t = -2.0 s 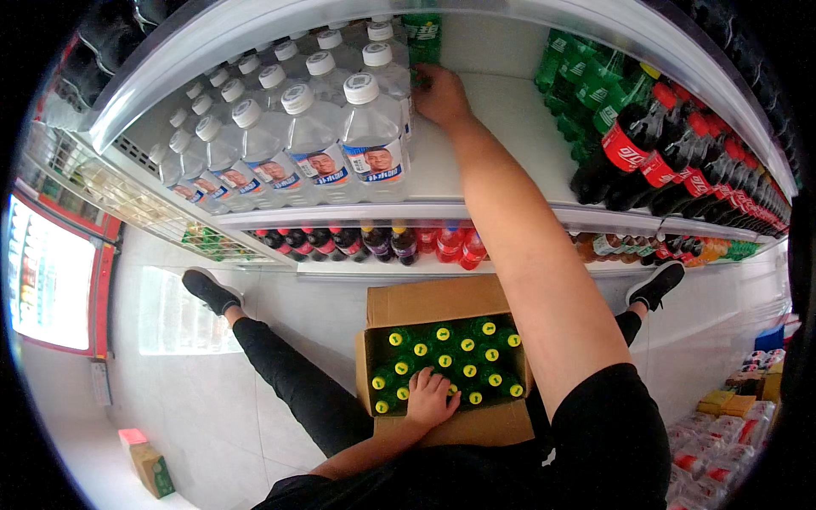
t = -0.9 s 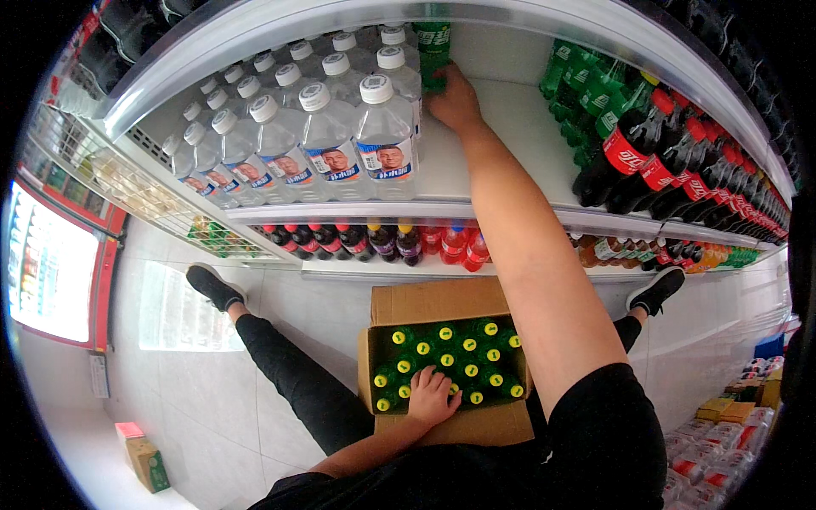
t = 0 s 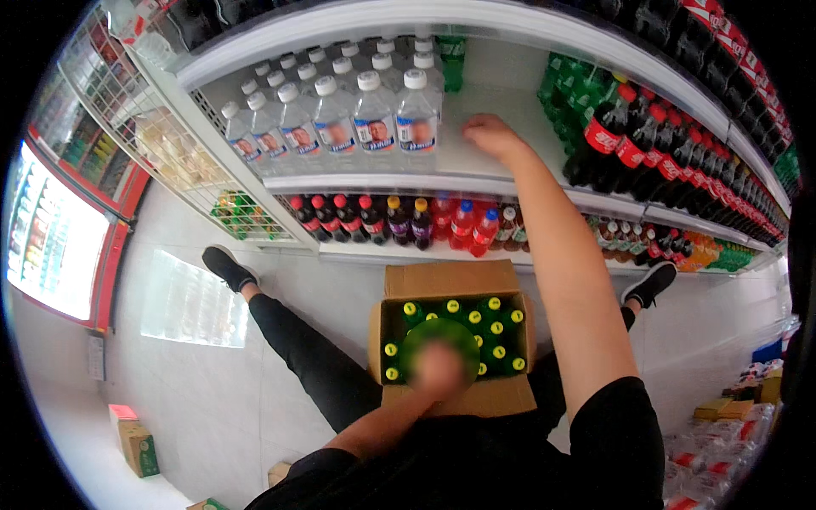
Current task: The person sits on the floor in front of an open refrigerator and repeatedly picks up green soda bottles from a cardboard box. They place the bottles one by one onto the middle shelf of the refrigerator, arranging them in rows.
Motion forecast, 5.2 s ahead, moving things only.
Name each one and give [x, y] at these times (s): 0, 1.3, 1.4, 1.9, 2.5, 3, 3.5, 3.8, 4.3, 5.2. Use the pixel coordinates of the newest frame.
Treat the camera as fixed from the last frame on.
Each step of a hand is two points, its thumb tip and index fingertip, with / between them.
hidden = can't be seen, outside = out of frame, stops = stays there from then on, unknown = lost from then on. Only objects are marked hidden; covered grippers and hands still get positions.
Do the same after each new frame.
green soda bottle with yellow cap: [412, 315] [408, 312] [408, 310] [406, 309] [425, 338] [470, 346] [499, 292] [530, 165] [516, 96] [488, 57]
left hand: [463, 367]/[452, 359] [415, 313]/[407, 298] [415, 311]/[405, 297] [403, 305]/[391, 294] [410, 296]/[406, 289] [450, 335]/[453, 326] [465, 363]/[458, 338] [466, 360]/[459, 337] [467, 361]/[458, 339] [467, 364]/[458, 347]
right hand: [465, 134]/[464, 131] [465, 342]/[470, 333] [465, 342]/[469, 334] [464, 342]/[469, 334] [449, 366]/[458, 335] [453, 375]/[473, 347] [476, 315]/[494, 288] [495, 180]/[525, 153] [493, 109]/[519, 93] [473, 67]/[492, 51]

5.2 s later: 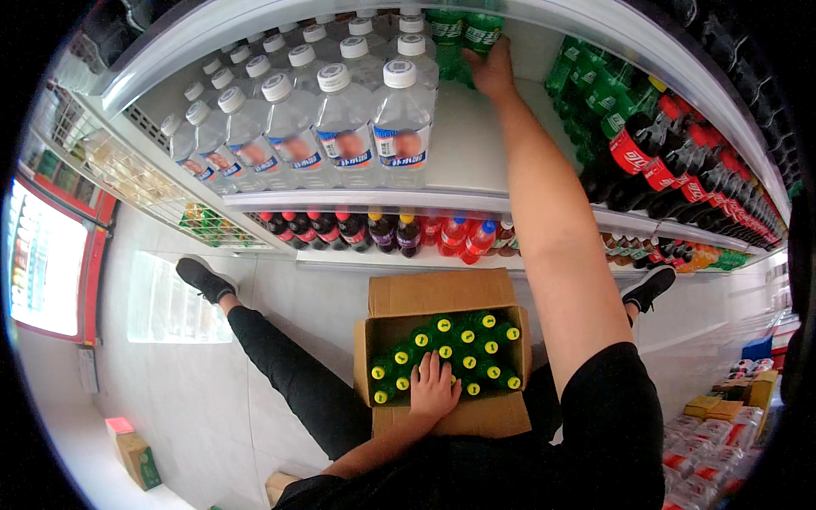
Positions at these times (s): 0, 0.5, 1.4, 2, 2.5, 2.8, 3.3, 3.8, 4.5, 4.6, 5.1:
green soda bottle with yellow cap: [381, 370] [381, 370] [381, 370] [381, 370] [381, 370] [380, 368] [379, 365] [377, 370] [421, 384] [428, 374] [450, 361]
left hand: [458, 381]/[447, 363] [456, 382]/[445, 367] [458, 378]/[445, 369] [454, 375]/[445, 367] [445, 376]/[442, 367] [396, 352]/[387, 343] [384, 365]/[371, 358] [378, 363]/[364, 358] [407, 360]/[392, 359] [423, 361]/[406, 361] [452, 323]/[428, 328]
right hand: [462, 51]/[485, 33] [456, 58]/[479, 45] [455, 83]/[470, 64] [498, 269]/[497, 264] [452, 361]/[458, 345] [451, 362]/[456, 349] [451, 361]/[456, 351] [452, 362]/[457, 352] [432, 386]/[444, 353] [430, 388]/[443, 353] [441, 377]/[460, 346]

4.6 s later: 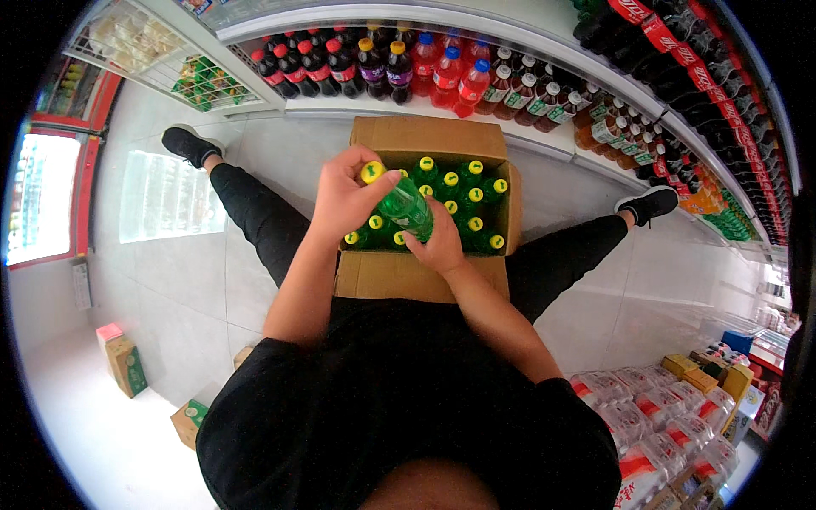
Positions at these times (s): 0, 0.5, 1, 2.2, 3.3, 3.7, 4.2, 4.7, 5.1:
green soda bottle with yellow cap: [403, 205] [430, 196] [456, 188] outside outside outside outside outside outside
left hand: [396, 173]/[378, 173] [434, 144]/[408, 150] [430, 203]/[427, 182] [446, 231]/[435, 206] [440, 237]/[430, 217] [439, 236]/[431, 218] [439, 234]/[431, 216] [437, 228]/[432, 213] [436, 232]/[433, 203]
right hand: [406, 235]/[425, 198] [420, 224]/[444, 193] [436, 218]/[458, 193] outside outside outside outside outside [452, 175]/[460, 158]

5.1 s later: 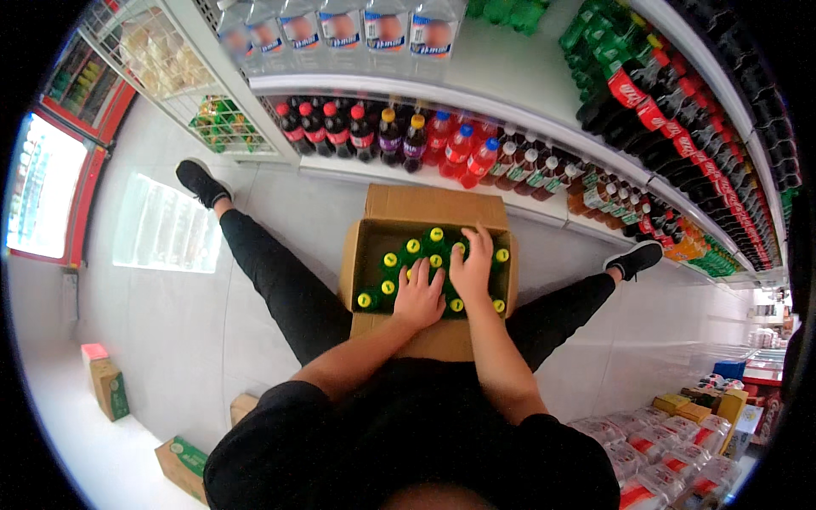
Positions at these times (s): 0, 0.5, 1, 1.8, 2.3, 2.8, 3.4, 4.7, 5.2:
green soda bottle with yellow cap: [391, 264] [384, 260] [377, 257] [398, 265] [428, 274] [479, 266] [586, 84] [560, 21] [558, 16]
left hand: [440, 296]/[439, 270] [400, 263]/[393, 245] [383, 252]/[369, 250] [382, 219]/[365, 243] [404, 237]/[410, 251] [446, 302]/[449, 275] [458, 300]/[454, 267] [458, 304]/[443, 279] [455, 307]/[441, 290]
right hand: [458, 244]/[466, 229] [435, 274]/[444, 258] [436, 274]/[443, 262] [402, 300]/[423, 261] [416, 311]/[436, 272] [455, 289]/[482, 265] [538, 90]/[577, 77] [537, 45]/[551, 45] [538, 47]/[540, 44]

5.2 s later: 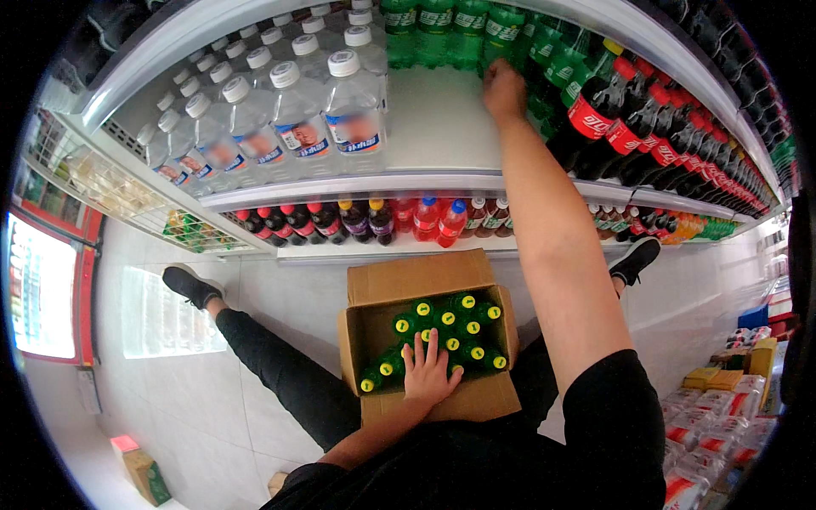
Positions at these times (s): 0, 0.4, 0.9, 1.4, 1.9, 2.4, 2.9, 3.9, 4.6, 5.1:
right hand: [489, 77]/[491, 72] [479, 81]/[498, 64] [462, 66]/[495, 52] [467, 63]/[503, 43] [454, 78]/[461, 50] [451, 82]/[456, 46] [452, 83]/[461, 45] [455, 76]/[475, 57] [458, 70]/[477, 52] [463, 74]/[482, 52]

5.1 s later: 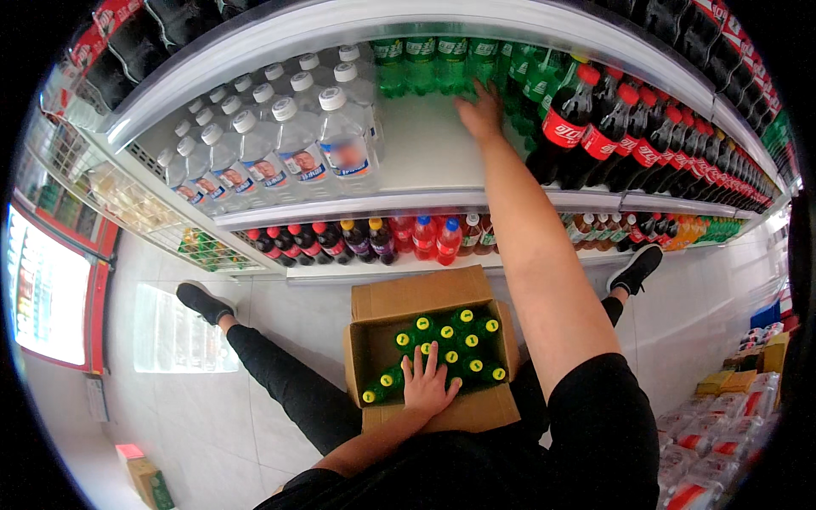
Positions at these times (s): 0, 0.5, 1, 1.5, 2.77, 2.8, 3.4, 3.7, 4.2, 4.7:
left hand: [458, 381]/[442, 370] [459, 382]/[442, 372] [459, 381]/[442, 372] [460, 378]/[443, 368] [391, 380]/[379, 366] [390, 383]/[378, 370] [377, 396]/[366, 389] [378, 395]/[365, 388] [370, 398]/[355, 393] [355, 369]/[335, 374]
right hand: [453, 98]/[471, 76] [467, 92]/[467, 72] [463, 96]/[467, 69] [457, 102]/[461, 85] [441, 355]/[443, 342] [441, 355]/[443, 342] [441, 356]/[443, 343] [441, 355]/[443, 342] [440, 354]/[442, 342] [404, 404]/[400, 371]

